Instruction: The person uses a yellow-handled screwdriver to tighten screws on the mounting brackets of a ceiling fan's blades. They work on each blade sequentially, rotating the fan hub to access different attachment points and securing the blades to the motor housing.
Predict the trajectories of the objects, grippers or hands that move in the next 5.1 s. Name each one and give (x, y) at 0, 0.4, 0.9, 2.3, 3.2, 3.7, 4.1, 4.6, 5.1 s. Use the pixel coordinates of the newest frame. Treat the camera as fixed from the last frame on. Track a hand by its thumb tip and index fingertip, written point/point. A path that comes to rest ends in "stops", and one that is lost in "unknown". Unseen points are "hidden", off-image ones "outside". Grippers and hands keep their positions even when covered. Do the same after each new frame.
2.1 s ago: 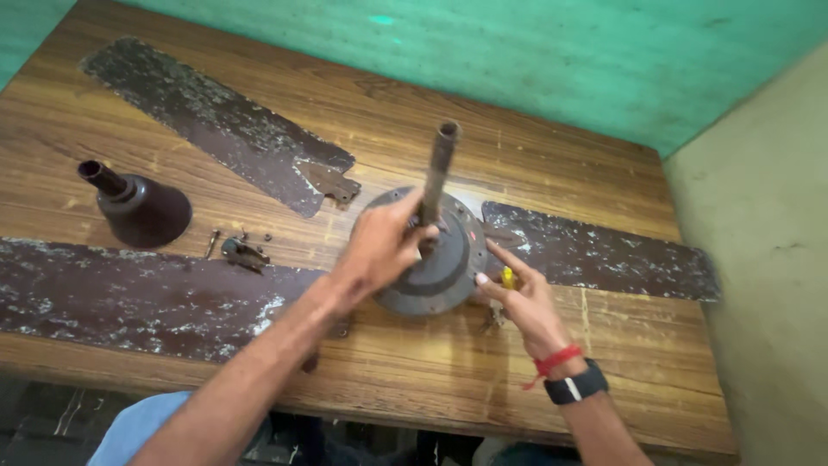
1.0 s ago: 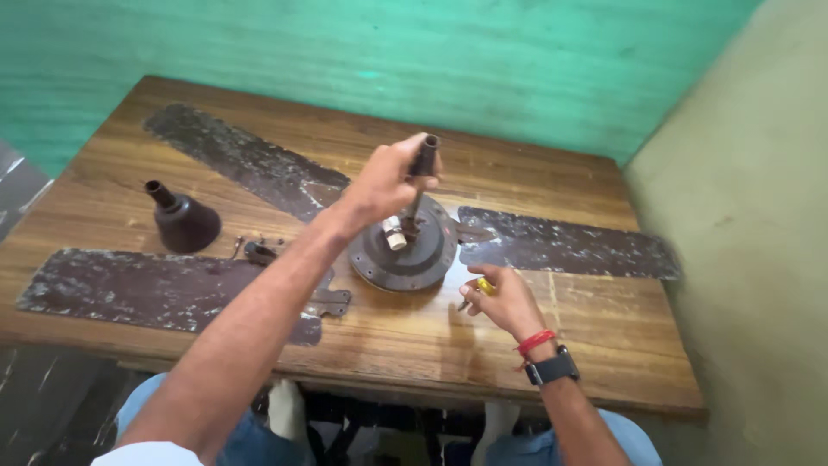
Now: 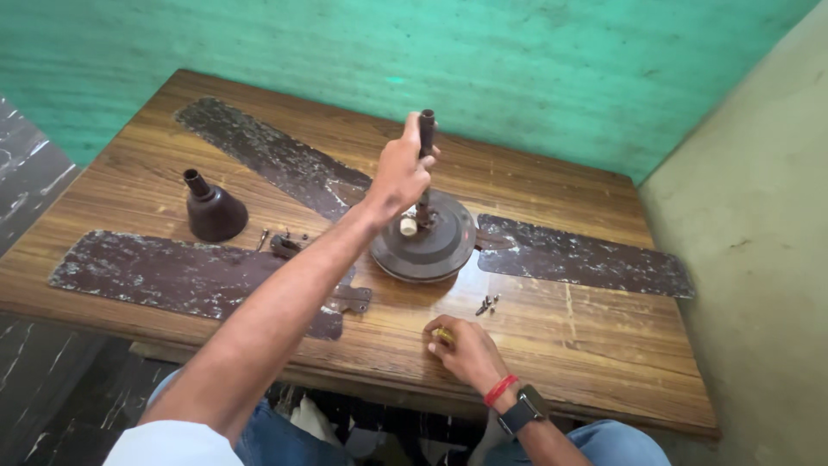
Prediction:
ceiling fan motor with downrod: (422, 234) (425, 232) (425, 230) (427, 221) (421, 217) (418, 217) (405, 214) stops
left hand: (426, 158)/(431, 124) (448, 148)/(417, 125) (437, 159)/(443, 133) (451, 157)/(431, 132) (475, 163)/(456, 135) (458, 162)/(458, 138) (478, 174)/(446, 144) (460, 162)/(442, 154) (427, 170)/(436, 160)

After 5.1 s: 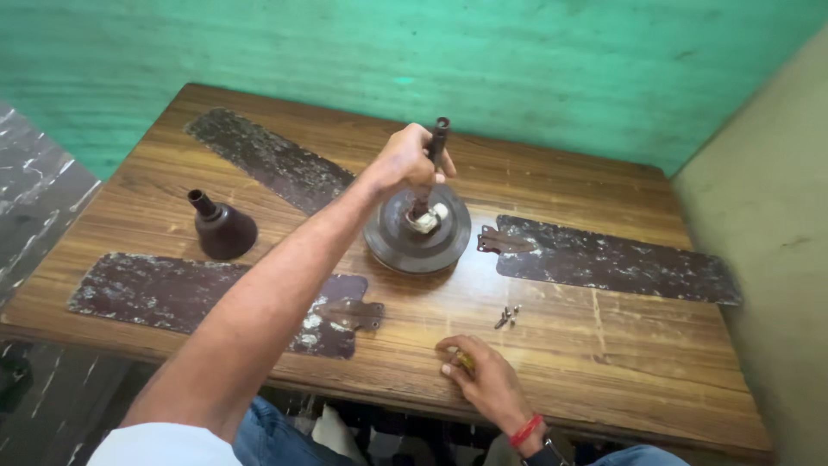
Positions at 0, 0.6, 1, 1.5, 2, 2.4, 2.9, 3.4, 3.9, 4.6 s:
ceiling fan motor with downrod: (417, 225) (420, 235) (433, 233) (433, 233) (432, 228) (429, 230) stops
left hand: (440, 180)/(449, 168) (463, 167)/(456, 133) (463, 161)/(452, 130) (463, 165)/(476, 146) (471, 160)/(449, 135) (480, 162)/(458, 131) (450, 154)/(435, 135) (437, 148)/(429, 114) (466, 172)/(436, 149) (441, 166)/(423, 144)

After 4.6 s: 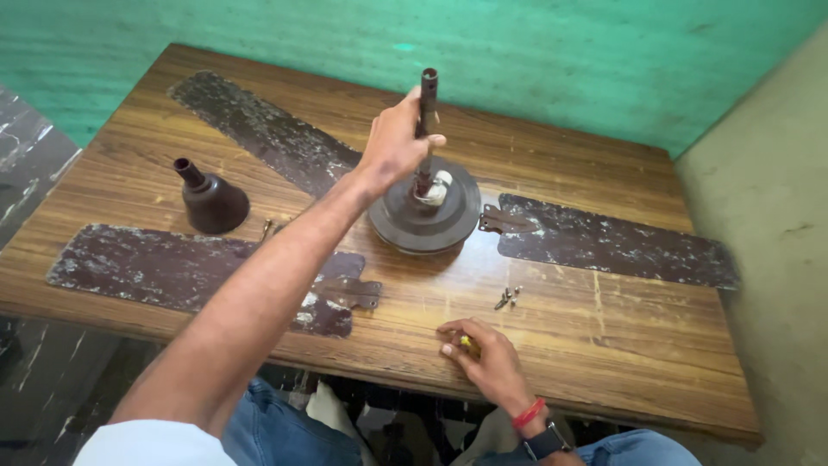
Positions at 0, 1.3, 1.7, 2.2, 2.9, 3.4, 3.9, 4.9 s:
ceiling fan motor with downrod: (424, 205) (420, 202) (422, 202) (423, 202) (420, 211) (413, 214) (409, 214) (407, 200)
yellow-handled screwdriver: (467, 343) (466, 344) (466, 344) (465, 343) (465, 342) (464, 342) (462, 341) (513, 279)
left hand: (442, 140)/(423, 116) (440, 135)/(426, 110) (443, 139)/(423, 114) (467, 138)/(446, 127) (466, 164)/(461, 155) (466, 150)/(444, 160) (443, 142)/(410, 167) (463, 224)/(415, 158)
right hand: (442, 350)/(443, 329) (441, 350)/(440, 331) (440, 350)/(440, 330) (440, 349)/(439, 331) (440, 350)/(439, 330) (441, 347)/(440, 329) (439, 349)/(440, 330) (493, 272)/(492, 265)

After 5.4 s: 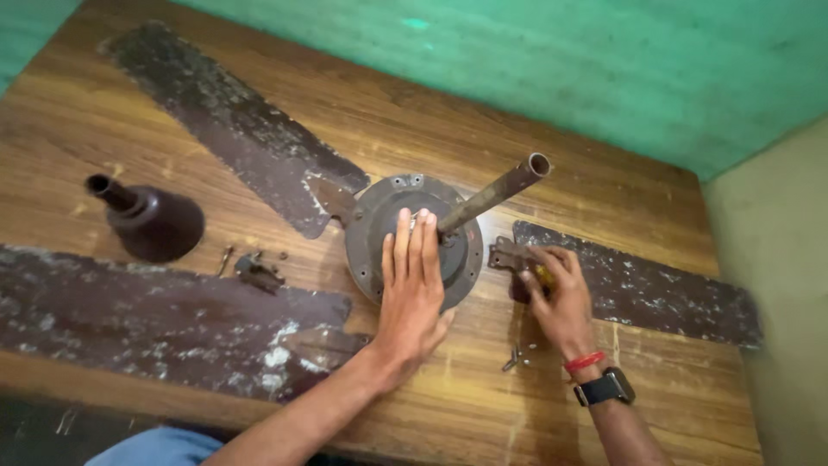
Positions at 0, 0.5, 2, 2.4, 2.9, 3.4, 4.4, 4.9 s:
yellow-handled screwdriver: (542, 274) (534, 284) (509, 291) stops
brown fan blade with chipped paint: (631, 287) (626, 291) (604, 292) (603, 293) (599, 294) (599, 295) (600, 305) (602, 306)
left hand: (451, 306)/(425, 219) (449, 315)/(425, 224) (463, 306)/(421, 241) (441, 325)/(459, 292) (431, 328)/(452, 302) (442, 313)/(461, 276) (448, 316)/(459, 280) (444, 321)/(458, 284)
right hand: (522, 277)/(528, 247) (504, 278)/(516, 246) (480, 284)/(488, 250) (483, 284)/(489, 251) (482, 284)/(486, 248) (481, 288)/(483, 250) stops

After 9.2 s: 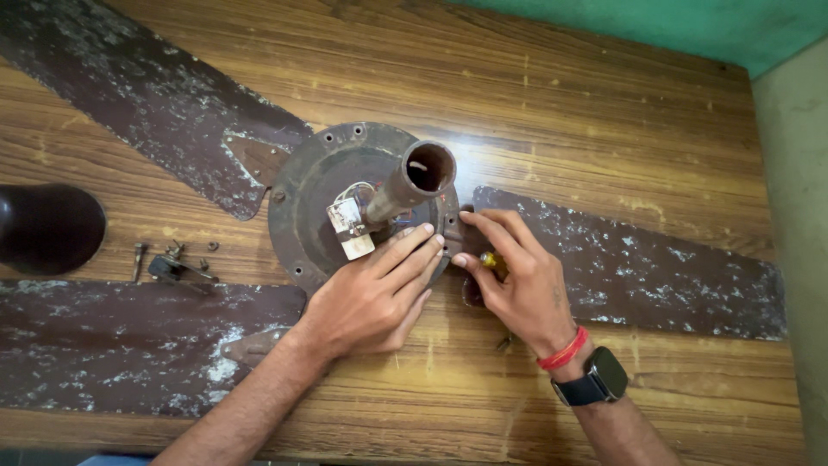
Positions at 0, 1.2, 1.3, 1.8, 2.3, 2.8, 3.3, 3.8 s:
yellow-handled screwdriver: (490, 260) (569, 271) (570, 295) (568, 316) (579, 304) (513, 246) (495, 244) (489, 237)
small metal screw: hidden hidden hidden (519, 314) (525, 301) (471, 223) (456, 211) (442, 212)
right hand: (457, 258)/(465, 212) (531, 274)/(526, 264) (540, 301)/(531, 291) (541, 324)/(522, 312) (540, 309)/(534, 298) (477, 233)/(470, 214) (463, 226)/(456, 194) (453, 218)/(451, 203)

